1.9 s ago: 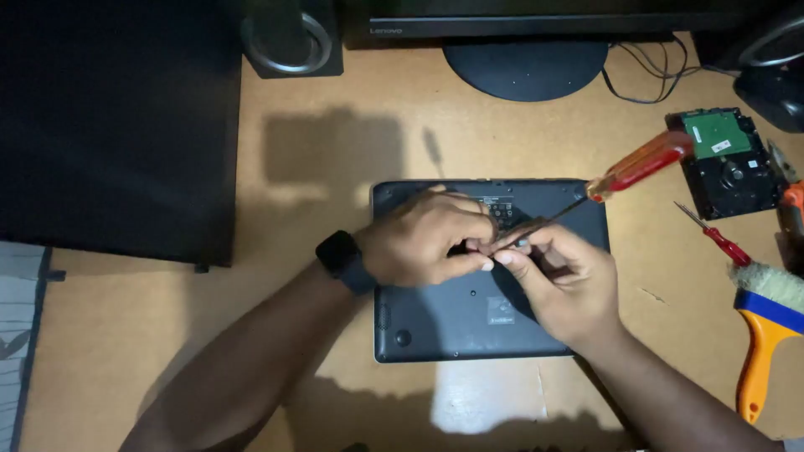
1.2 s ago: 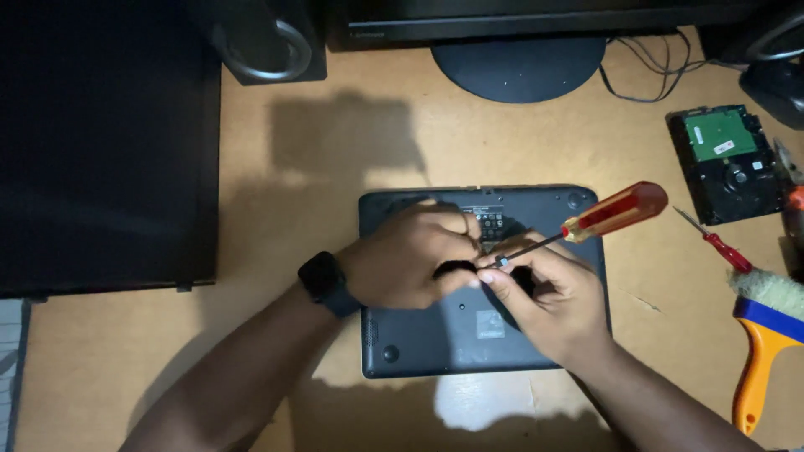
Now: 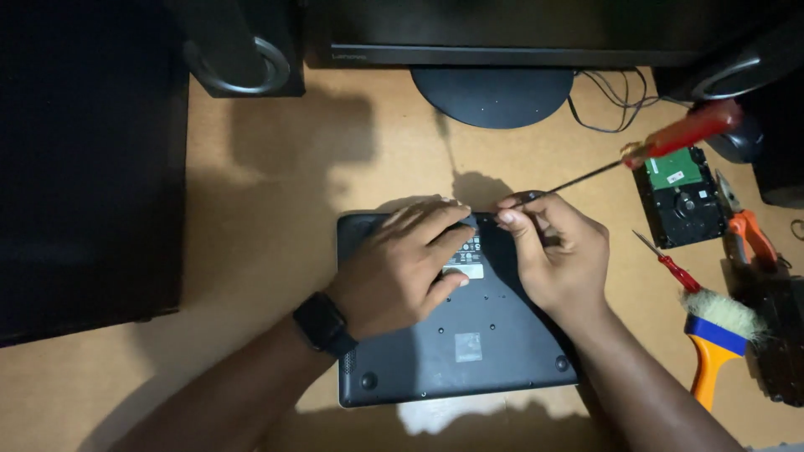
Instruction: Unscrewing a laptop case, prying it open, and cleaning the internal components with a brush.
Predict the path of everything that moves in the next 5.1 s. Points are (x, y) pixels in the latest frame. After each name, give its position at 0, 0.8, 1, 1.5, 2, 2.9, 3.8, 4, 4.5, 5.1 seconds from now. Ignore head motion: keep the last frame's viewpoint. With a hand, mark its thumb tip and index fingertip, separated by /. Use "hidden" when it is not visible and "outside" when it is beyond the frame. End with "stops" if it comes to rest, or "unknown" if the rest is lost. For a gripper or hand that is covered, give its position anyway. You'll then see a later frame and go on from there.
long red-handled screwdriver: (603, 169) (582, 143) (576, 140) (583, 162) (588, 135) (562, 177) (702, 132) (689, 141) (665, 152) (662, 164)
left hand: (467, 273)/(469, 234) (466, 275)/(475, 228) (465, 275)/(478, 228) (465, 276)/(476, 231) (466, 275)/(481, 228) (469, 276)/(485, 233) (461, 318)/(486, 243) stops
right hand: (500, 210)/(504, 213) (491, 209)/(500, 206) (486, 217)/(504, 206) (487, 207)/(489, 210) (494, 209)/(504, 202) (489, 211)/(503, 214) (606, 191)/(598, 205) (587, 196)/(580, 205) (570, 202)/(559, 201) (551, 209)/(558, 201)

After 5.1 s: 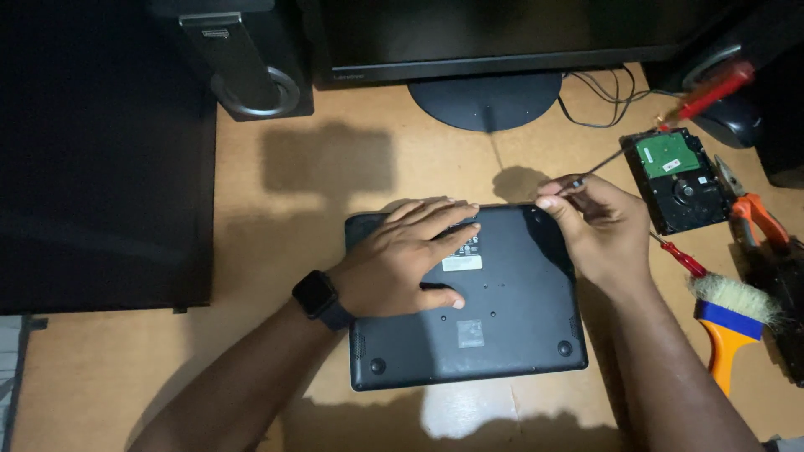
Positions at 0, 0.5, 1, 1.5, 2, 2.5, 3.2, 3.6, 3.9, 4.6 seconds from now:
long red-handled screwdriver: (632, 147) (671, 99) (609, 250) (653, 265) stops
laptop: (465, 291) (465, 291) (465, 291) (462, 293) (459, 294) (505, 278) (571, 212) (467, 258) (457, 322) (530, 300)
black laptop bottom cover: (465, 291) (465, 291) (465, 291) (462, 293) (459, 294) (505, 278) (571, 212) (466, 265) (457, 328) (532, 312)
left hand: (457, 301)/(478, 230) (461, 298)/(475, 229) (465, 291)/(469, 220) (463, 261)/(443, 209) (446, 254)/(415, 221) (452, 238)/(434, 200) (494, 273)/(499, 279) (496, 377)/(508, 333) (417, 355)/(422, 303) (430, 331)/(449, 294)
right hand: (537, 199)/(543, 190) (672, 193)/(664, 178) (642, 300)/(640, 285) (615, 342)/(604, 325) (557, 374)/(588, 341) (619, 350)/(619, 322) (638, 185)/(624, 53) (518, 276)/(422, 204) (463, 303)/(380, 252) (669, 379)/(682, 377)

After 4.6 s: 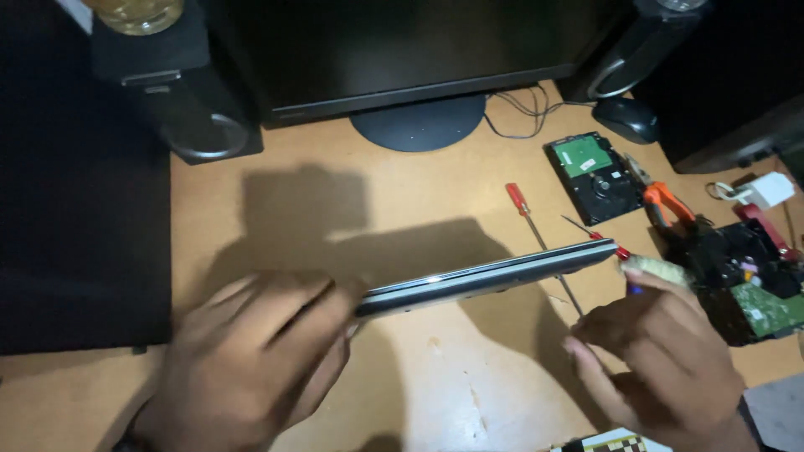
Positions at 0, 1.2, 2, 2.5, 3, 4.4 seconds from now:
laptop: (440, 286) (457, 287) (450, 287) (443, 280) (455, 280) (461, 278)
black laptop bottom cover: (442, 296) (459, 295) (452, 297) (445, 290) (458, 292) (461, 298)
left hand: (350, 322)/(360, 286) (381, 321)/(389, 293) (348, 320)/(388, 296) (324, 312)/(378, 294) (350, 334)/(391, 302) (369, 327)/(419, 301)
right hand: (572, 341)/(580, 338) (574, 363)/(590, 368) (441, 413)/(449, 401) outside/(390, 401) (576, 318)/(583, 314) (459, 311)/(505, 280)

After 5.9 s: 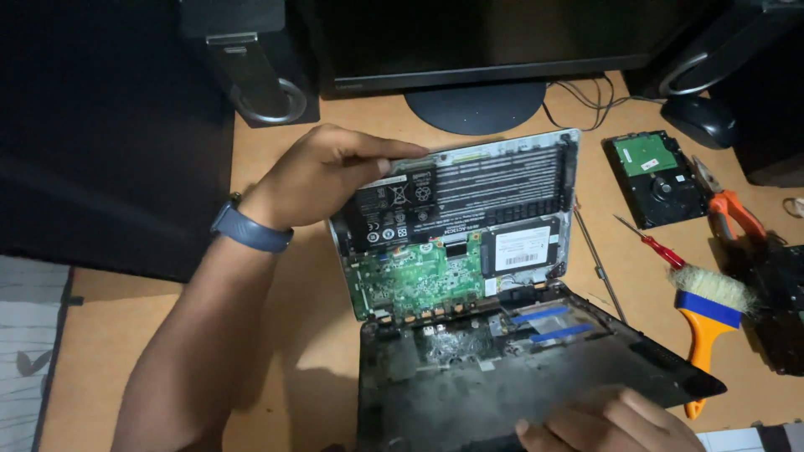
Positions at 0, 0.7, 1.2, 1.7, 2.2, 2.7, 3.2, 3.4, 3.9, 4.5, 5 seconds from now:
laptop: (455, 229) (443, 227) (418, 249) (445, 248) (365, 314) (442, 180) stops
black laptop bottom cover: (509, 377) (594, 422) (596, 300) (593, 256) (498, 267) (461, 262) (454, 266) (455, 263) (450, 270) (411, 270) (442, 270)
left hand: (388, 164)/(422, 152) (387, 163)/(409, 151) (407, 182)/(397, 183) (418, 196)/(405, 182) (408, 208)/(412, 199) (342, 196)/(353, 202) (355, 206)/(357, 199) (354, 206)/(356, 200) (346, 218)/(353, 201) (315, 208)/(319, 191) (326, 207)/(334, 193)
right hand: outside/(516, 422) outside (688, 403)/(680, 375) (704, 329)/(734, 317) (544, 366)/(546, 341) (477, 355)/(469, 336) (571, 313)/(575, 306) (612, 279)/(635, 288) (593, 308)/(609, 296) (632, 307)/(649, 296) (666, 299)/(683, 279)

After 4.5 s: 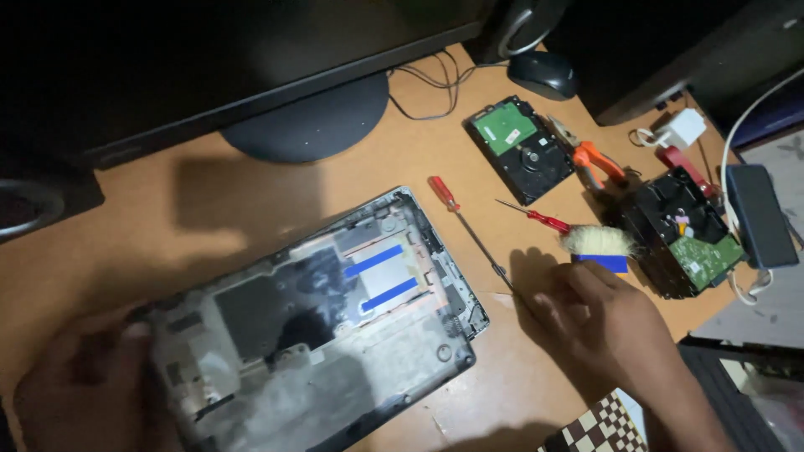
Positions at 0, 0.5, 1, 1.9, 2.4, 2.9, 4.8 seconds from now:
black laptop bottom cover: (308, 345) (333, 361) (292, 368) (313, 398) outside (306, 402) outside
orange and blue brush: (599, 265) (602, 276) (569, 256) (465, 192) (509, 213) (348, 387) hidden
left hand: (143, 331)/(141, 306) (141, 348)/(150, 321) (35, 391)/(76, 323) (47, 421)/(92, 362) outside outside/(91, 429) outside
right hand: (544, 303)/(555, 281) (571, 287)/(579, 258) unknown

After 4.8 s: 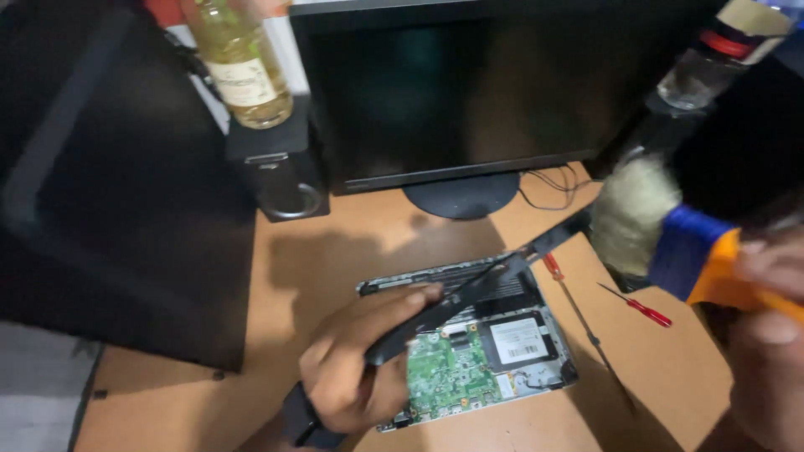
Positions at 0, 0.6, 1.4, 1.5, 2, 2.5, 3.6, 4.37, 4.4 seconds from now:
black laptop bottom cover: (484, 279) (443, 300) (490, 278) (490, 280) (470, 280) (466, 265) (404, 348) (402, 340) (402, 341)
orange and blue brush: hidden (553, 238) (529, 335) (475, 320) (519, 346) (532, 325) (532, 284) (488, 289) (493, 286)
left hand: (403, 338)/(419, 299) (403, 322)/(421, 285) (375, 286)/(406, 245) (367, 287)/(403, 246) (375, 298)/(409, 253) (381, 308)/(412, 258) (372, 325)/(398, 273) (367, 309)/(388, 262) (369, 308)/(389, 260)

